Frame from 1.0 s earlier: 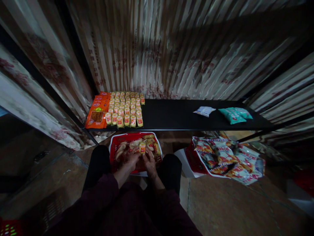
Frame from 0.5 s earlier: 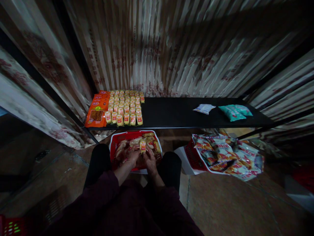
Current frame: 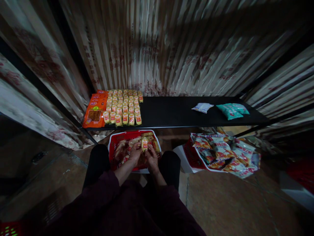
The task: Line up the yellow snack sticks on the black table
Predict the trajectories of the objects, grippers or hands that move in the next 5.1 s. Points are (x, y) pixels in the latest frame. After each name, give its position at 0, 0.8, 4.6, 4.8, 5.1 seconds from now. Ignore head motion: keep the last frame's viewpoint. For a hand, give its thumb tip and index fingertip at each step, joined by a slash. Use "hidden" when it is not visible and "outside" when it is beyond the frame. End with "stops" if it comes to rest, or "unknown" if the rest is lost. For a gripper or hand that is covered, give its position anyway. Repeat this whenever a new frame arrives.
yellow snack stick with red label: (144, 144) (144, 143) (145, 141) (145, 137) (148, 135)
right hand: (146, 149)/(146, 144) (145, 148)/(146, 143) (149, 147)/(148, 144) (149, 145)/(148, 142) (151, 141)/(149, 138)

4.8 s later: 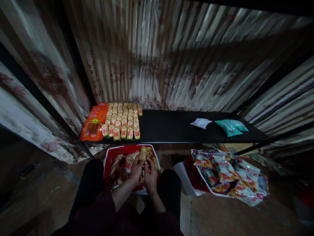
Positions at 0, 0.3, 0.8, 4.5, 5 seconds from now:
yellow snack stick with red label: (143, 154) (146, 152) (152, 149) hidden (141, 115)
right hand: (147, 163)/(146, 159) (149, 158)/(147, 155) (150, 154)/(149, 152) unknown

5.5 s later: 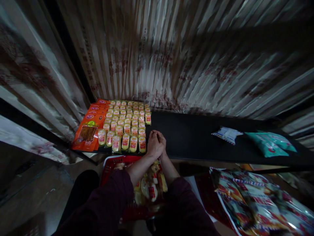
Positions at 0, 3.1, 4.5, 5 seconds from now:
left hand: (160, 139)/(161, 133) (124, 187)/(123, 186) (140, 194)/(139, 185) (143, 189)/(142, 180)
right hand: (155, 138)/(151, 134) (141, 191)/(139, 186) (148, 189)/(148, 180) (150, 188)/(150, 178)

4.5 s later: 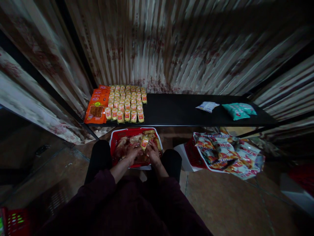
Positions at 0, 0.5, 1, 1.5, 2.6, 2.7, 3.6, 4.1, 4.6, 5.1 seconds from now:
yellow snack stick with red label: (144, 143) (145, 141) (146, 138) (147, 137) (149, 136) (150, 137) (148, 138) (149, 141) (151, 138) (152, 134)
left hand: (142, 148)/(141, 144) (144, 144)/(143, 140) (144, 140)/(144, 138) (144, 139)/(144, 137) (147, 140)/(147, 138) (147, 140)/(147, 138) (148, 138)/(148, 137) (148, 138)/(148, 137) (151, 137)/(149, 137) (152, 133)/(153, 136)

